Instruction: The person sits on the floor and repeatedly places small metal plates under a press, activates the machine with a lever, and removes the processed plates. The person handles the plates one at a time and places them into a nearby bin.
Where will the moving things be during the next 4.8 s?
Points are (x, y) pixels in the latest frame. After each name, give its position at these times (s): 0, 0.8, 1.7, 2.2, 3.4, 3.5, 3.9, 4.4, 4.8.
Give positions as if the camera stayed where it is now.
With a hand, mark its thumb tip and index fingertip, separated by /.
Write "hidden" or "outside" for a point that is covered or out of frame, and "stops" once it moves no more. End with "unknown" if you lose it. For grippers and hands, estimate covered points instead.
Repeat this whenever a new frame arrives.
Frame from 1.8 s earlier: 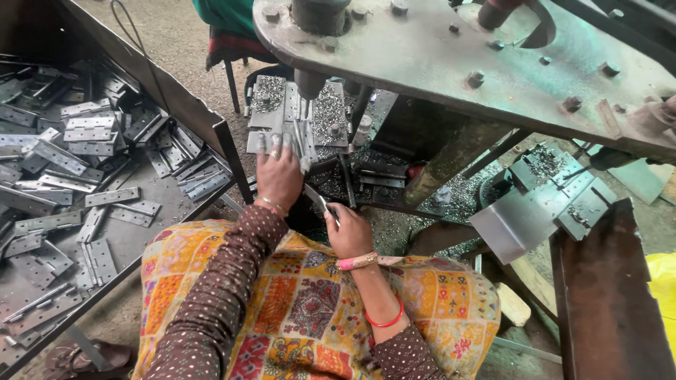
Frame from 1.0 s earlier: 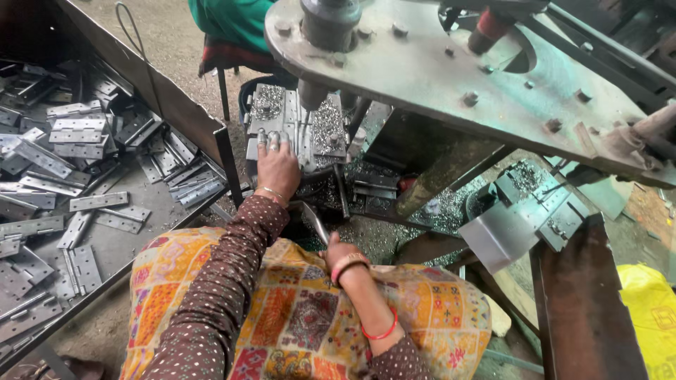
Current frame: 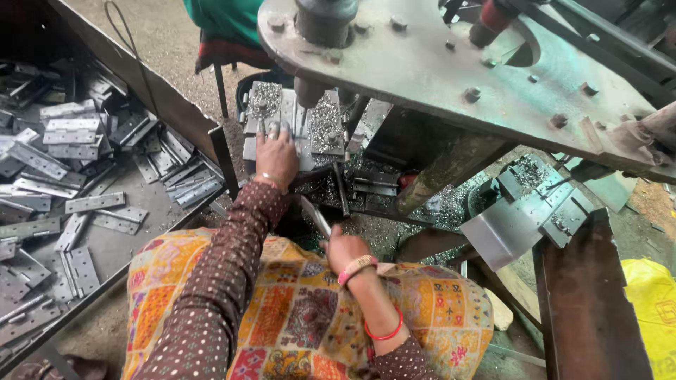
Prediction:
bent metal press lever: (314, 214) (318, 207) (319, 208) (314, 204) (311, 221) (311, 225) (312, 221) (312, 218) (304, 200)
steel hinge plate: (295, 114) (300, 165) (272, 145) (293, 135) (293, 123) (293, 127) (295, 112) (292, 100) (292, 104)
left hand: (292, 149)/(289, 142) (295, 181)/(291, 169) (284, 161)/(272, 137) (294, 164)/(290, 146) (291, 156)/(287, 149) (288, 158)/(284, 150) (290, 150)/(287, 148) (295, 142)/(290, 143) (150, 221)/(131, 202)
right hand: (326, 246)/(341, 241) (331, 213)/(345, 190) (332, 216)/(337, 199) (333, 216)/(335, 201) (320, 257)/(333, 247) (323, 255)/(337, 242) (322, 258)/(335, 250) (323, 259)/(336, 239) (324, 214)/(328, 198)

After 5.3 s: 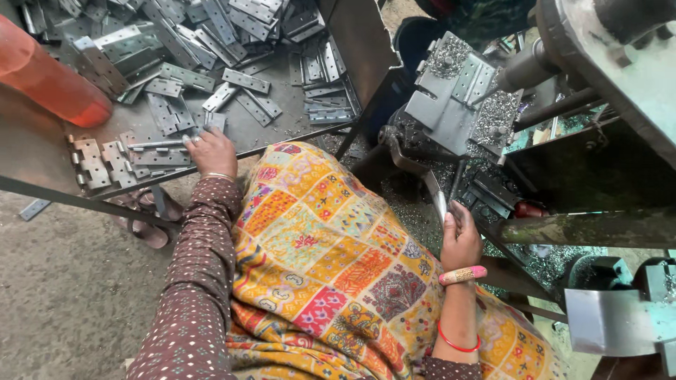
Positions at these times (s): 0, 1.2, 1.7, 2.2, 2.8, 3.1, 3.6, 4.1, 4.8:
bent metal press lever: (431, 187) (448, 203) (429, 208) (423, 211) (428, 207) (427, 200) (434, 200) (425, 206) (407, 207)
steel hinge plate: (210, 128) (461, 148) (468, 122) (471, 118) (474, 110) (466, 110) (475, 107) (473, 105) (483, 98)
left hand: (217, 138)/(206, 127) (436, 158)/(444, 137) (449, 138)/(447, 122) (453, 134)/(452, 116) (452, 133)/(450, 124) (446, 137)/(440, 131) (450, 129)/(441, 127) (448, 129)/(441, 126) (452, 123)/(442, 126)
right hand: (449, 215)/(454, 204) (448, 221)/(456, 210) (429, 242)/(436, 244) (420, 244)/(426, 252) (431, 243)/(439, 242) (425, 237)/(437, 239) (435, 238)/(441, 241) (426, 241)/(434, 245) (404, 243)/(414, 245)

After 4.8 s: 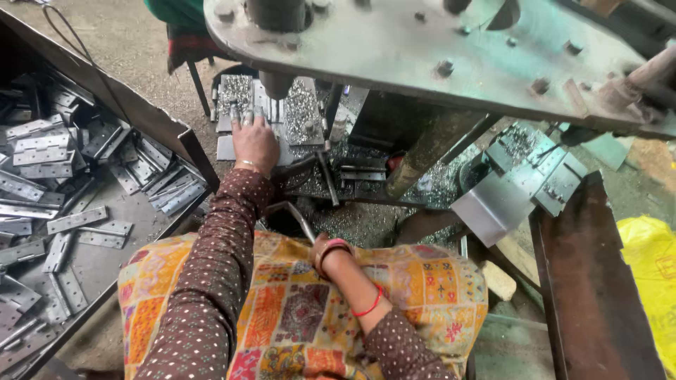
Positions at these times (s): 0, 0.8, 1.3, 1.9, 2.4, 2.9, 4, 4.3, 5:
bent metal press lever: (298, 216) (298, 198) (299, 196) (297, 201) (298, 204) (301, 201) (300, 213) (299, 208) (299, 197)
steel hinge plate: (268, 102) (266, 160) (231, 132) (266, 129) (268, 126) (271, 118) (269, 103) (268, 99) (266, 98)
left hand: (267, 133)/(263, 140) (268, 158)/(268, 154) (242, 146)/(235, 123) (272, 148)/(263, 132) (270, 149)/(264, 136) (276, 142)/(269, 137) (271, 133)/(267, 138) (270, 131)/(266, 131) (232, 178)/(224, 158)
right hand: (315, 246)/(327, 241) (317, 202)/(323, 185) (315, 206)/(319, 190) (310, 226)/(318, 214) (312, 232)/(326, 225) (318, 232)/(329, 224) (315, 240)/(329, 230) (315, 233)/(329, 229) (315, 211)/(322, 203)

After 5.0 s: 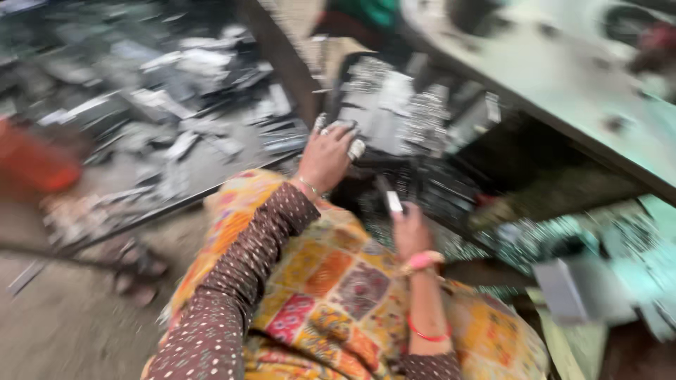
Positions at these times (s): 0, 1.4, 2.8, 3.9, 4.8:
bent metal press lever: (389, 194) (378, 183) (393, 188) (377, 207) (380, 207)
steel hinge plate: (396, 93) (396, 93) (396, 93) (403, 75) hidden
steel hinge plate: hidden (175, 185) (392, 133) (395, 107) (400, 96)
left hand: (347, 151)/(349, 130) (180, 187)/(183, 170) (380, 161)/(378, 139) (386, 130)/(384, 121) (391, 122)/(383, 120)
right hand: (398, 213)/(406, 208) (405, 205)/(401, 199) (404, 207)/(404, 202) (384, 235)/(390, 250) (383, 243)/(395, 237)

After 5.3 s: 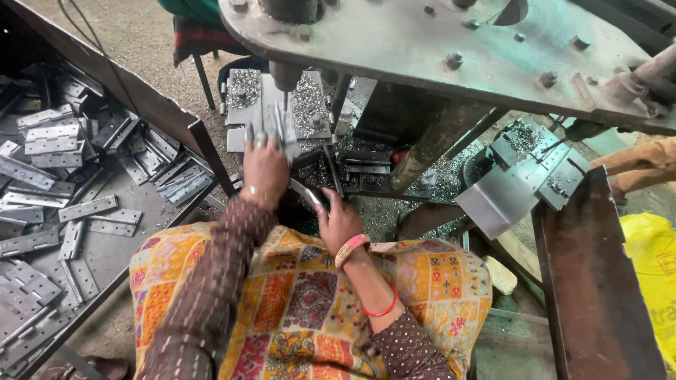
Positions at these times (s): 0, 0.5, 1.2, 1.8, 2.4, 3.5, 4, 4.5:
bent metal press lever: (306, 194) (310, 195) (293, 194) (308, 194) (304, 200) (307, 209) (305, 212) (298, 194)
steel hinge plate: (278, 127) (253, 135) (256, 139) (277, 126) (277, 114) (276, 99) (277, 91) (277, 87)
left hand: (281, 158)/(276, 152) (250, 147)/(245, 142) (293, 159)/(288, 159) (278, 149)/(274, 135) (277, 140)/(275, 139) (280, 134)/(275, 131) (277, 129)/(275, 128) (160, 189)/(146, 172)
right hand: (318, 206)/(325, 189) (320, 211)/(325, 201) (302, 223)/(302, 220) (318, 213)/(322, 205) (323, 233)/(330, 226) (324, 239)/(331, 237) (322, 247)/(331, 246) (316, 206)/(318, 194)

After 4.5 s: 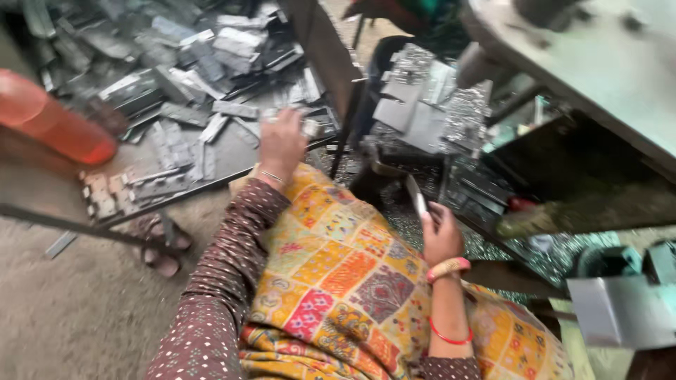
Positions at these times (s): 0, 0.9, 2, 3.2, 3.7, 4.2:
bent metal press lever: (414, 193) (408, 191) (414, 199) (405, 203) (401, 206) (396, 206)
steel hinge plate: (440, 84) (440, 84) (432, 84) (437, 61) hidden hidden
steel hinge plate: (214, 127) (213, 131) (424, 119) (431, 93) (431, 92) (433, 85)
left hand: (301, 133)/(300, 115) (205, 143)/(203, 138) (409, 141)/(410, 126) (416, 118)/(415, 113) (413, 128)/(407, 128) (413, 120)/(410, 122)
right hand: (426, 212)/(433, 203) (424, 211)/(426, 204) (411, 220)/(423, 208) (413, 233)/(422, 226) (402, 249)/(412, 246) (398, 251)/(406, 246)

